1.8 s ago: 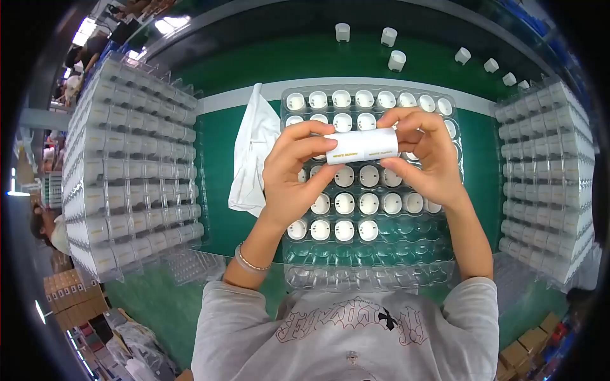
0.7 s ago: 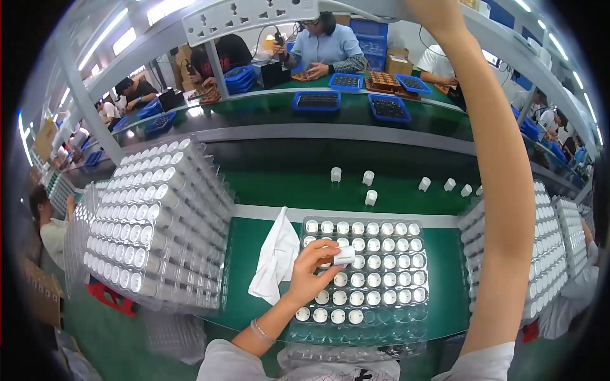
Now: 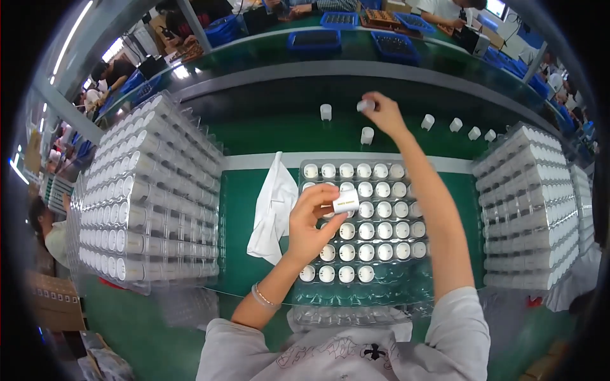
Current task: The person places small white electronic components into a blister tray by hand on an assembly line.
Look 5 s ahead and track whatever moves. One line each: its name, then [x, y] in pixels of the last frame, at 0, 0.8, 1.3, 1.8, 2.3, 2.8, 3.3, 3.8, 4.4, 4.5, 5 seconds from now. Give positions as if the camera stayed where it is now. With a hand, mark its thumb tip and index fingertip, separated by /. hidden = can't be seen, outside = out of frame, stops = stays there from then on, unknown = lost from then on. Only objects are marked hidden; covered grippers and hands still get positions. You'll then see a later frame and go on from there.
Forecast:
small white cylindrical component: [346, 200] [344, 201] [349, 210] [351, 236] [380, 260] stops
small white cylindrical component: [365, 106] [371, 198] [373, 204] [388, 228] [398, 259] stops
small white cylindrical component: [456, 125] [456, 125] [456, 125] [456, 125] [456, 125] [456, 125] [420, 121] [384, 192] [376, 197] [374, 197] [371, 209]
small white cylindrical component: [474, 133] [474, 133] [474, 133] [474, 133] [474, 133] [474, 133] hidden hidden [398, 178] [396, 176] [393, 195]
left hand: [343, 217]/[337, 195] [343, 215]/[337, 193] [340, 207]/[343, 204] [357, 250]/[346, 221] [380, 279]/[388, 242] [357, 255]/[352, 230] [365, 244]/[364, 221] [376, 211]/[370, 182] [369, 209]/[362, 177] [369, 207]/[362, 180] [360, 188]/[361, 208]
right hand: [364, 108]/[364, 95] [374, 212]/[373, 196] [378, 188]/[374, 198] [391, 243]/[396, 224] [407, 273]/[417, 240] [505, 361]/outside [414, 119]/[424, 119] [389, 196]/[382, 183] [399, 201]/[404, 174] [399, 198]/[404, 172] [401, 184]/[394, 194]

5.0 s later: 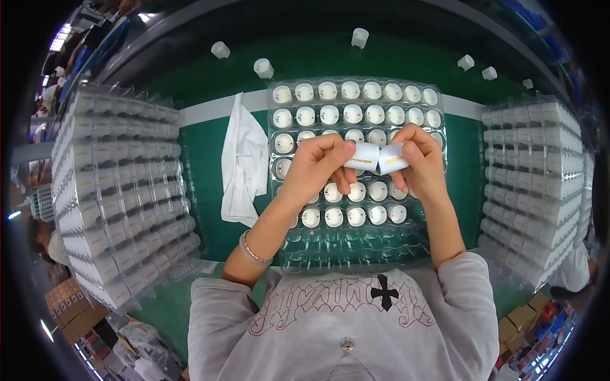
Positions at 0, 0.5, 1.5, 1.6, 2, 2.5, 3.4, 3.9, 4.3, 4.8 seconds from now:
small white cylindrical component: [362, 156] [361, 151] [399, 213] stops
small white cylindrical component: [393, 158] [387, 148] [445, 220] [445, 220] [445, 220] [445, 220] hidden hidden hidden hidden
left hand: [349, 142]/[349, 163] [365, 169]/[354, 123] [411, 221]/[424, 199] [412, 220]/[425, 200] [414, 125]/[420, 93] [359, 82]/[350, 71] [350, 81]/[331, 90] [348, 97]/[328, 103] [359, 105]/[338, 111] [359, 72]/[340, 81]
right hand: [404, 141]/[393, 145] [385, 166]/[403, 146] [280, 329]/[269, 319] [276, 324]/[264, 313] [271, 231]/[254, 217] [370, 79]/[376, 78] [368, 80]/[374, 90] [366, 95]/[373, 105] [374, 100]/[381, 109] [372, 70]/[382, 83]

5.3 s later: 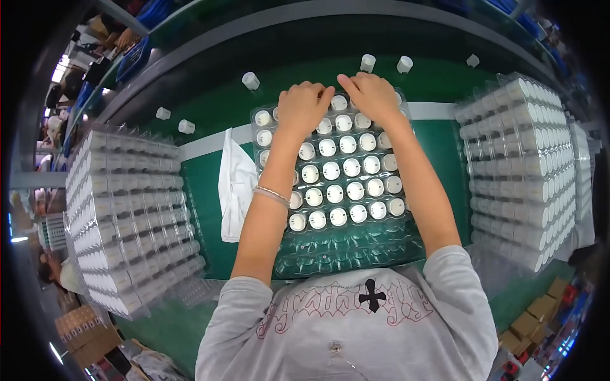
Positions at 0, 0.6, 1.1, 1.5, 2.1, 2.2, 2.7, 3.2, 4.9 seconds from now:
left hand: [330, 91]/[321, 95] [338, 98]/[324, 103] [340, 95]/[328, 98] [339, 102]/[326, 103] stops
right hand: [340, 81]/[353, 93] [343, 89]/[351, 94] [346, 85]/[356, 93] [345, 93]/[357, 99] [345, 98]/[354, 102] stops

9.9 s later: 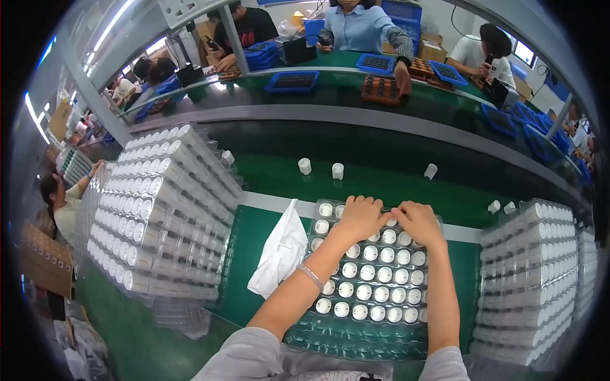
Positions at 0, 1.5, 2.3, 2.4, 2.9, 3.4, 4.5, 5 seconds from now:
small white cylindrical component: [494, 207] [494, 207] [494, 207] [482, 203] [477, 203] [479, 202] [476, 200] [473, 199]
small white cylindrical component: [510, 207] [510, 207] [510, 207] [510, 207] [510, 207] [510, 207] [493, 203] hidden
right hand: [395, 210]/[400, 215] [393, 210]/[397, 214] [463, 202]/[472, 193] [463, 201]/[469, 193] [469, 202]/[475, 191] [467, 199]/[475, 191] [464, 199]/[474, 196] [461, 198]/[472, 194]

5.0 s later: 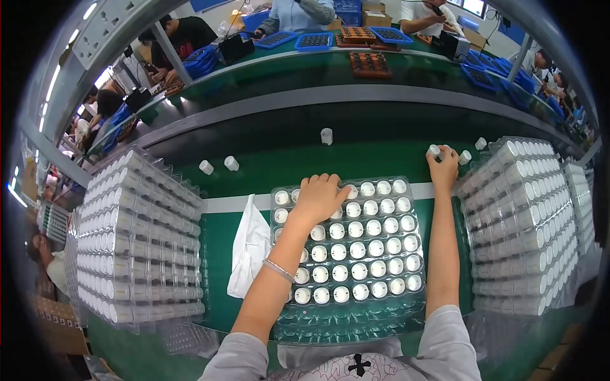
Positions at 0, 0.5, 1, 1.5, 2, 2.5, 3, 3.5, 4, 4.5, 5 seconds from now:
small white cylindrical component: [434, 150] [433, 151] [430, 151] [397, 139] [339, 167] [310, 188] [284, 202] [308, 211] [295, 203] [297, 217] hidden
small white cylindrical component: hidden hidden hidden [408, 137] [361, 167] [372, 184] [373, 197] [393, 205] [393, 202] [391, 197] [410, 315]
left hand: [346, 189]/[335, 185] [347, 189]/[335, 184] [346, 189]/[335, 185] [352, 181]/[342, 157] [333, 192]/[337, 152] [332, 220]/[320, 176] [324, 223]/[317, 185] [344, 222]/[331, 211] [335, 206]/[331, 199] [368, 232]/[336, 159] [386, 314]/[397, 307]
right hand: [428, 154]/[438, 148] [428, 154]/[438, 148] [424, 154]/[435, 147] [393, 143]/[403, 132] [359, 196]/[361, 159] [386, 198]/[391, 181] [387, 206]/[395, 191] [420, 210]/[402, 187] [421, 201]/[402, 190] [381, 206]/[415, 177] [425, 307]/[424, 287]

